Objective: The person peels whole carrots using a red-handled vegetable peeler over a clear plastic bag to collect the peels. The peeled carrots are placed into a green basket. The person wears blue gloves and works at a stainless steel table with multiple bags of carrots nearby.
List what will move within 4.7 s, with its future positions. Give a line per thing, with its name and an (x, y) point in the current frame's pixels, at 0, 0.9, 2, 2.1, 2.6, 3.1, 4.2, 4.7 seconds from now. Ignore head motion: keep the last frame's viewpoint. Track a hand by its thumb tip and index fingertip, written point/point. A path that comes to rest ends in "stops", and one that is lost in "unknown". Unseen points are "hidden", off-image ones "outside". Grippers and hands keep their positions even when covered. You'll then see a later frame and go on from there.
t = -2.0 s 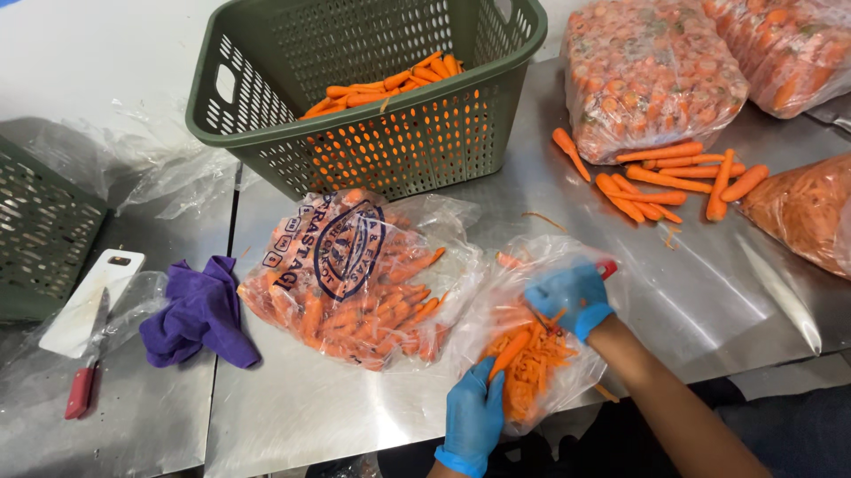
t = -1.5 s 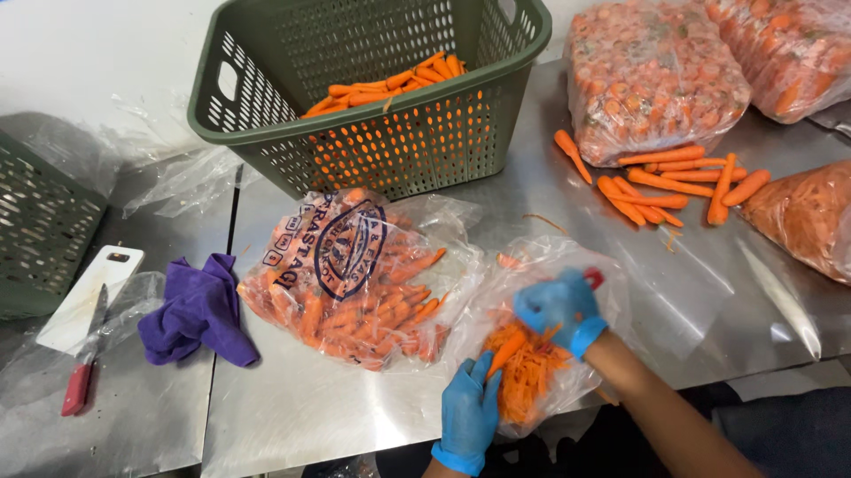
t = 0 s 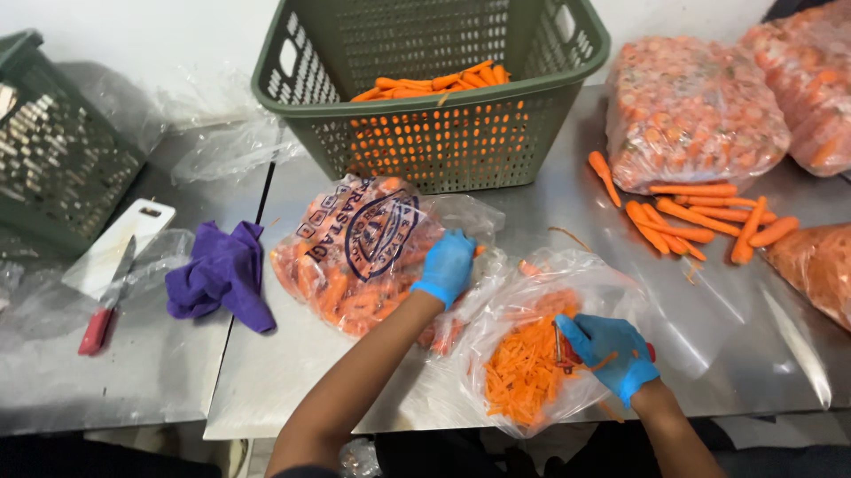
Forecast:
red-handled vegetable peeler: (585, 351) (589, 323) (569, 307) (598, 298) (620, 296) (550, 337) (583, 302) (613, 290)
thick carrot: (471, 251) (509, 380) (497, 369) (504, 363) (511, 365) (515, 362) (508, 367) (513, 363)
left hand: (475, 247)/(473, 245) (497, 381)/(512, 401) (494, 380)/(491, 367) (490, 385)/(488, 376) (497, 390)/(490, 367) (502, 391)/(495, 367) (505, 383)/(503, 373) (500, 386)/(494, 367)
right hand: (561, 321)/(579, 348) (517, 349)/(536, 362) (512, 338)/(522, 343) (525, 322)/(529, 326) (533, 325)/(541, 333) (543, 310)/(543, 323) (523, 326)/(528, 329) (524, 320)/(529, 326)

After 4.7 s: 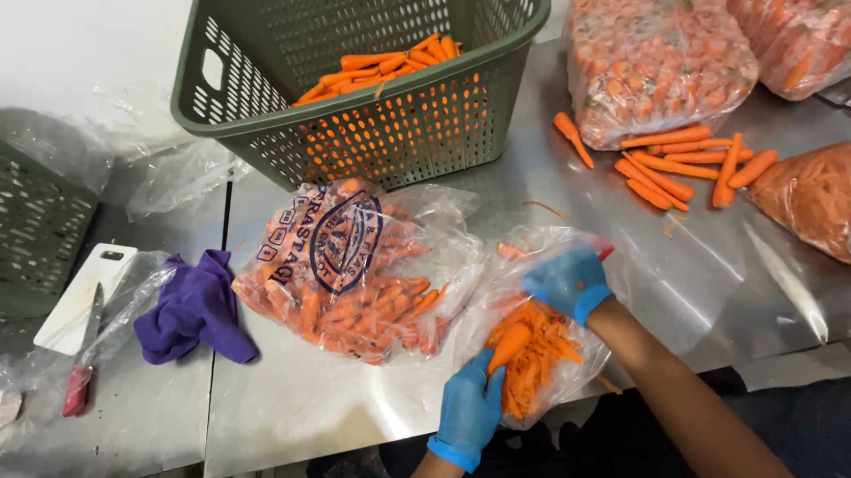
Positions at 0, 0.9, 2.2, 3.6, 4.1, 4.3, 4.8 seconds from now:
red-handled vegetable peeler: (600, 254) (597, 266) (549, 355) (586, 255) (609, 253) (558, 272) (555, 293)
thick carrot: (509, 345) (508, 336) (484, 334) (504, 342) (501, 346) (496, 351) (505, 333)
left hand: (500, 370)/(492, 351) (494, 365)/(489, 337) (497, 340)/(478, 319) (499, 363)/(488, 342) (495, 370)/(484, 340) (497, 367)/(483, 335) (492, 365)/(479, 336)
right hand: (515, 299)/(521, 303) (518, 294)/(522, 296) (523, 310)/(516, 330) (519, 280)/(514, 278) (526, 284)/(525, 284) (515, 308)/(517, 307) (531, 273)/(528, 284)

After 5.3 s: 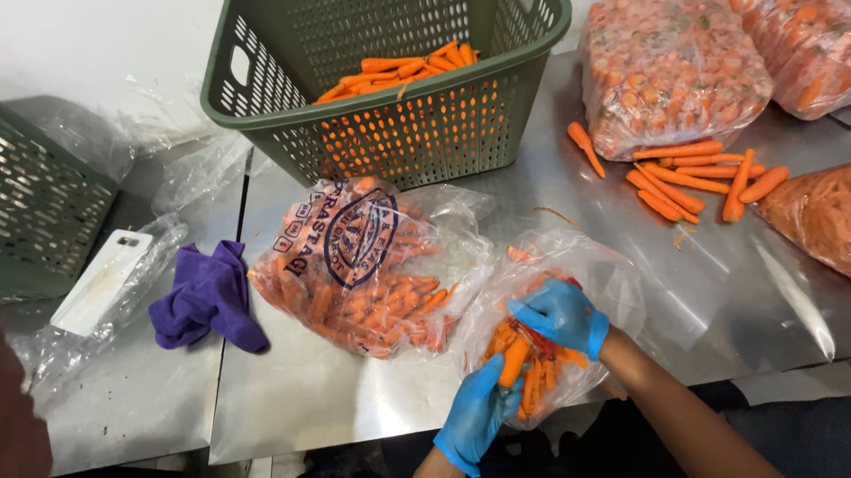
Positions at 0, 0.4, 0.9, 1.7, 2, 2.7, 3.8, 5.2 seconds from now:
red-handled vegetable peeler: (545, 332) (573, 271) (605, 259) (615, 256) (606, 269) (607, 319) (593, 319) (624, 270)
left hand: (497, 359)/(522, 368) (500, 362)/(509, 357) (505, 370)/(500, 354) (501, 377)/(487, 349) (495, 368)/(502, 361) (502, 185)/(489, 183) (465, 228)/(454, 218) (504, 376)/(490, 358)
right hand: (520, 306)/(520, 312) (514, 309)/(531, 313) (529, 288)/(537, 294) (539, 285)/(532, 291) (538, 286)/(546, 294) (572, 284)/(592, 305) (581, 287)/(580, 291) (553, 284)/(560, 290)

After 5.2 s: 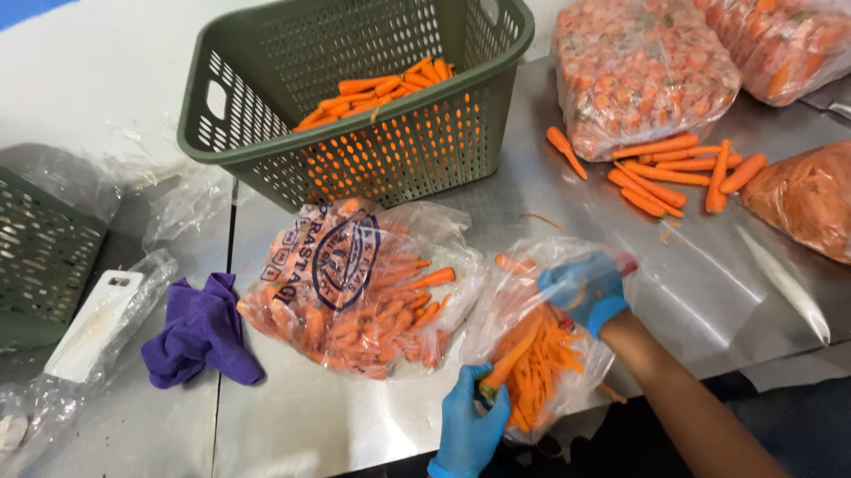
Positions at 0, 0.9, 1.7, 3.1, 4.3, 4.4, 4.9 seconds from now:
red-handled vegetable peeler: (617, 268) (561, 312) (554, 306) (603, 261) (536, 342) (534, 345) (521, 355)
long carrot: (512, 357) (509, 321) (509, 321) (502, 345) (496, 350) (499, 355) (489, 364)
left hand: (505, 386)/(490, 369) (511, 378)/(481, 336) (498, 355)/(482, 332) (488, 373)/(479, 351) (492, 359)/(493, 350) (489, 358)/(507, 364) (496, 368)/(500, 359)
right hand: (548, 288)/(556, 293) (537, 285)/(532, 282) (542, 285)/(539, 282) (540, 285)/(534, 280) (514, 310)/(516, 308) (511, 315)/(513, 313) (497, 324)/(499, 321)

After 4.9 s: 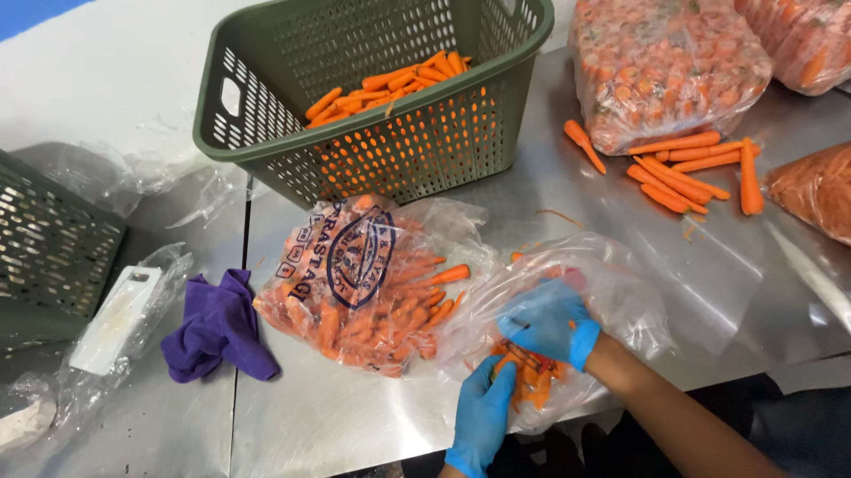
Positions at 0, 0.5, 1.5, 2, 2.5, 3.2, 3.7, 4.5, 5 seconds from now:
red-handled vegetable peeler: (536, 353) (567, 320) (626, 262) (563, 289) (545, 358) (562, 355) (585, 270) (561, 284) (567, 284)
long carrot: (504, 362) (500, 357) (506, 356) (507, 361) (559, 404) (528, 393) (520, 362) stops
left hand: (511, 366)/(514, 357) (501, 370)/(496, 353) (501, 382)/(494, 353) (501, 382)/(498, 363) (540, 377)/(545, 364) (515, 391)/(530, 394) (516, 378)/(525, 391) (513, 367)/(523, 378) (517, 378)/(519, 381)
right hand: (512, 322)/(513, 319) (540, 296)/(548, 300) (550, 300)/(554, 281) (560, 270)/(554, 265) (520, 331)/(508, 326) (540, 331)/(523, 319) (525, 314)/(535, 312) (511, 330)/(514, 329) (516, 333)/(524, 329)

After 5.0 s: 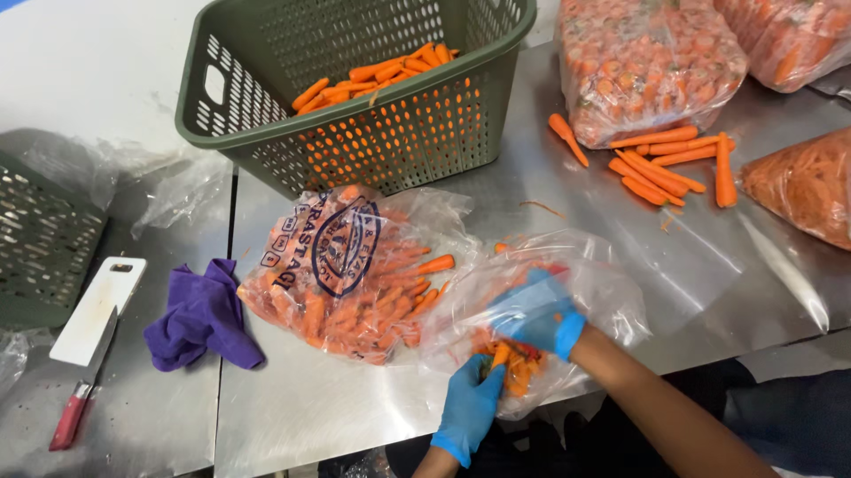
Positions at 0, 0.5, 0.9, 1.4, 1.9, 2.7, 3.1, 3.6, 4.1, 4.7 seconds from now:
red-handled vegetable peeler: (551, 275) (570, 260) (590, 252) (574, 269) (534, 352) (524, 349) (557, 319) (589, 304) (577, 322) (558, 320)
long carrot: (500, 355) (496, 345) (497, 349) (492, 353) (493, 360) (491, 353) (495, 351) (383, 24) hidden hidden
long tapered carrot: (429, 267) (429, 267) (429, 267) (429, 267) (429, 267) (429, 267) (429, 267) (429, 267) (446, 294) (467, 329)
left hand: (501, 367)/(502, 370) (493, 361)/(497, 364) (493, 369)/(496, 370) (490, 366)/(489, 366) (496, 365)/(492, 355) (491, 365)/(482, 342) (480, 373)/(490, 384) (350, 41)/(371, 75) (466, 250)/(464, 251) (429, 348)/(420, 329)
right hand: (500, 323)/(508, 319) (507, 309)/(512, 306) (520, 294)/(530, 291) (509, 312)/(518, 309) (502, 318)/(509, 314) (503, 314)/(507, 313) (539, 276)/(546, 292) (556, 290)/(563, 289) (544, 309)/(561, 318) (544, 300)/(529, 300)

